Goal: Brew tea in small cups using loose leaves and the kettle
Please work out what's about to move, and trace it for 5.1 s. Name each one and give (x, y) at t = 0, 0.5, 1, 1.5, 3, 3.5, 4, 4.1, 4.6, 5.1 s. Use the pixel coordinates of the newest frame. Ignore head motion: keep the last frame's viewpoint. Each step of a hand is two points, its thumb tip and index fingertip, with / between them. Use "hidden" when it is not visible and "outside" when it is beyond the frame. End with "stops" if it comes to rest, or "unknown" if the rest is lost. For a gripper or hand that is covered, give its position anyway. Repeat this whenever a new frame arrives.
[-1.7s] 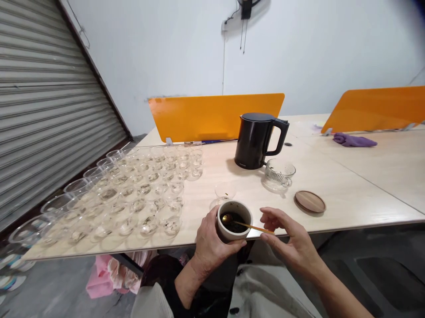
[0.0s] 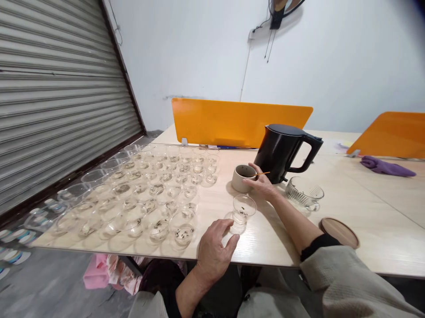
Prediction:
black electric kettle: (280, 154) (280, 154) (280, 154) (280, 154) hidden (378, 258) (361, 270) (357, 264) (346, 252) (341, 245)
left hand: (235, 234)/(236, 224) (238, 228)/(233, 206) (234, 229)/(231, 208) (235, 229)/(231, 211) (232, 224)/(229, 210) (311, 303)/(282, 231) (341, 313)/(303, 231) (340, 311)/(304, 231) (325, 298)/(304, 233) (319, 288)/(303, 233)
right hand: (242, 179)/(248, 163) (245, 180)/(248, 163) (267, 181)/(264, 174) (338, 185)/(335, 181) unknown

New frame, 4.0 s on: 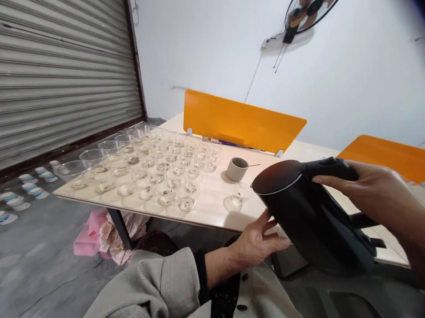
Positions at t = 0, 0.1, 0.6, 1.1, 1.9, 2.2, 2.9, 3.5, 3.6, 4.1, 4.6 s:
black electric kettle: (311, 217) (310, 217) (306, 214) (304, 213) (302, 211) (303, 212) (342, 150) (274, 146) (270, 148) (264, 148) (268, 151)
left hand: (296, 245)/(281, 205) (295, 245)/(282, 205) (288, 240)/(282, 206) (285, 237)/(281, 208) (284, 232)/(279, 205) (286, 232)/(281, 202) (249, 226)/(252, 218) (225, 198)/(225, 196) (226, 199)/(226, 197) (228, 202)/(229, 199) (227, 203)/(230, 200)
right hand: (317, 182)/(325, 176) (309, 177)/(319, 177) (296, 176)/(303, 174) (290, 174)/(300, 174) (289, 173)/(303, 173) (307, 171)/(317, 176) (401, 138)/(397, 138) (297, 137)/(299, 143) (289, 140)/(292, 145) (282, 140)/(285, 145) (290, 143)/(298, 142)

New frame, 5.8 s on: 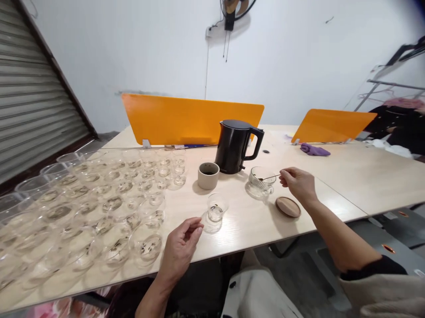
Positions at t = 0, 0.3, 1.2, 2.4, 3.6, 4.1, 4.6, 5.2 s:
round wooden lid: (288, 207) (288, 207) (283, 202) (215, 197) (206, 167) stops
left hand: (202, 228)/(201, 221) (200, 225)/(197, 214) (222, 217)/(210, 198) (221, 217)/(212, 198) (219, 218)/(210, 197) (220, 218)/(211, 195) (215, 220)/(208, 199) (200, 214)/(194, 194)
right hand: (280, 171)/(279, 174) (294, 184)/(297, 181) (277, 206)/(283, 196) (212, 209)/(211, 188) (203, 175)/(204, 164) (205, 174)/(209, 158) (228, 204)/(220, 195) (231, 204)/(227, 190)

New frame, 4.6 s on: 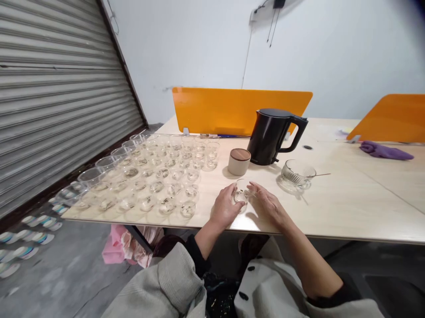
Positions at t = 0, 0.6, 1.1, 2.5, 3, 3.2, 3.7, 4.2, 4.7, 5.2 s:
left hand: (242, 203)/(237, 184) (229, 195)/(225, 178) (231, 197)/(224, 185) unknown

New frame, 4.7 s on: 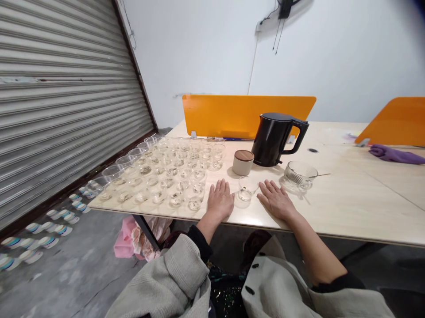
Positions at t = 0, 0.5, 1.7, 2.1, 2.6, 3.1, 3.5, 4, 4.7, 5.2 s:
thin gold spoon: (315, 175) (315, 175) (315, 175) (315, 175) (315, 175) (312, 177) (318, 169) (258, 184) (257, 189) (254, 187)

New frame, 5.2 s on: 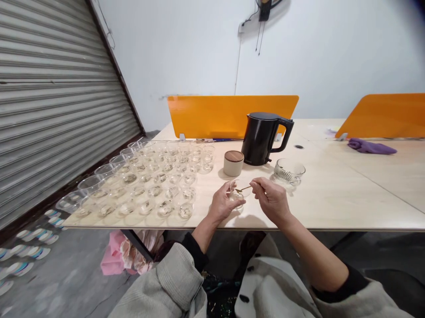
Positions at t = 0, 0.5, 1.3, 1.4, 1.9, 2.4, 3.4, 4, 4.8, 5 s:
thin gold spoon: (245, 188) (243, 191) (256, 187) (256, 189) (256, 186) (303, 168) (298, 173) stops
left hand: (245, 201)/(238, 183) (246, 201)/(238, 184) (244, 205)/(234, 180) (241, 203)/(235, 181) (240, 200)/(235, 183) (237, 200)/(231, 180) (228, 198)/(224, 187) stops
right hand: (251, 184)/(250, 189) (249, 186)/(248, 191) (271, 178)/(269, 184) (272, 180)/(269, 186) (277, 181)/(272, 184) (323, 166)/(317, 169) (248, 200)/(251, 186) (254, 201)/(259, 189) (258, 202)/(258, 190) (259, 202)/(259, 190)

